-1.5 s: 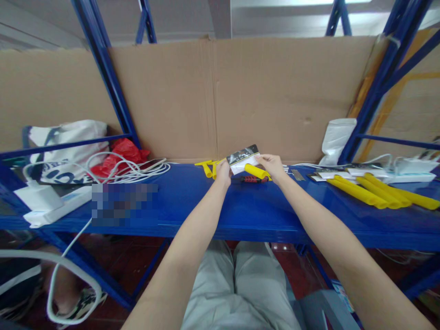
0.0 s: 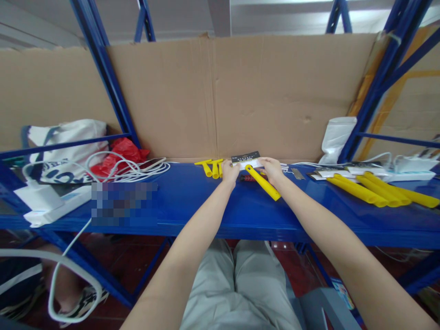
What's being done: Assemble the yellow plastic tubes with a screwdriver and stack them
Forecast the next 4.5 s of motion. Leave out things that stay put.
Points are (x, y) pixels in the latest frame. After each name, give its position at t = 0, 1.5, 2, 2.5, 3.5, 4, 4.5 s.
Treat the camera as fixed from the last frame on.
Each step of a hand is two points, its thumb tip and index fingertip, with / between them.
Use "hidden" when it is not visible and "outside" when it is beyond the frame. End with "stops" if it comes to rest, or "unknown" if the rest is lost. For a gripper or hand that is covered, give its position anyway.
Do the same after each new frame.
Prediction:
yellow scraper with black-and-white blade sleeve: (256, 175) (252, 177) (270, 166) (343, 169) hidden hidden hidden
yellow T-shaped plastic tube handle: (221, 168) (221, 168) (221, 168) (221, 168) (221, 168) (221, 165) (234, 164)
right hand: (258, 161)/(257, 159) (247, 175)/(240, 172) (266, 161)/(261, 155) (335, 163)/(335, 162) (286, 156)/(282, 156) (281, 162)/(277, 163) (279, 163)/(274, 166)

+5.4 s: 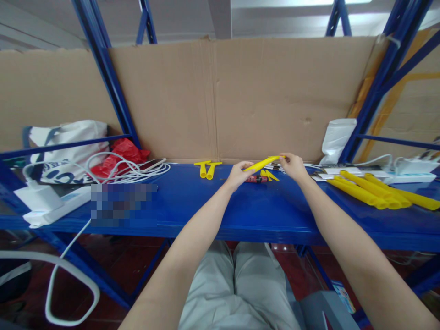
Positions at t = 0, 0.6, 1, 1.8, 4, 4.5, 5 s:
yellow T-shaped plastic tube handle: (259, 166) (246, 169) (233, 177) (234, 180) stops
metal scraper blade: (297, 175) (297, 175) (297, 175) (297, 175) hidden (256, 166) (257, 166)
left hand: (254, 170)/(254, 164) (249, 171)/(250, 167) (245, 169)/(243, 167) (247, 173)/(244, 171) (248, 174)/(246, 172) (250, 174)/(248, 171) (252, 174)/(253, 164)
right hand: (280, 157)/(277, 155) (261, 163)/(254, 158) (254, 170)/(247, 166) (293, 171)/(307, 171) unknown

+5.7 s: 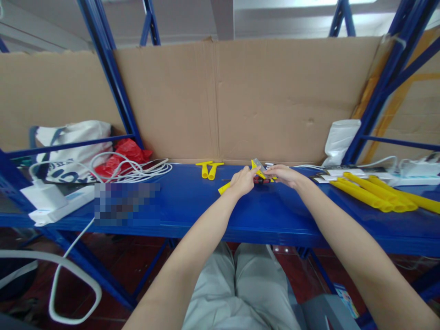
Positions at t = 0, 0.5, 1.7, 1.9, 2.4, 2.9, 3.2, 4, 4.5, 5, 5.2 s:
metal scraper blade: (261, 167) (265, 170) (266, 174) (266, 174) (267, 176) (268, 176) (268, 176) (273, 181) stops
small yellow plastic clamp plate: (275, 177) (275, 177) (275, 177) (273, 175) (274, 172) (281, 168) (274, 167) (267, 174) stops
left hand: (253, 175)/(259, 167) (257, 177)/(263, 170) stops
right hand: (262, 174)/(265, 174) (265, 173)/(265, 173) (275, 180)/(278, 184) (275, 180)/(278, 184) (281, 175)/(279, 177) (280, 160)/(277, 163) (271, 164)/(273, 163) (261, 169)/(265, 172) (265, 167)/(268, 169) unknown

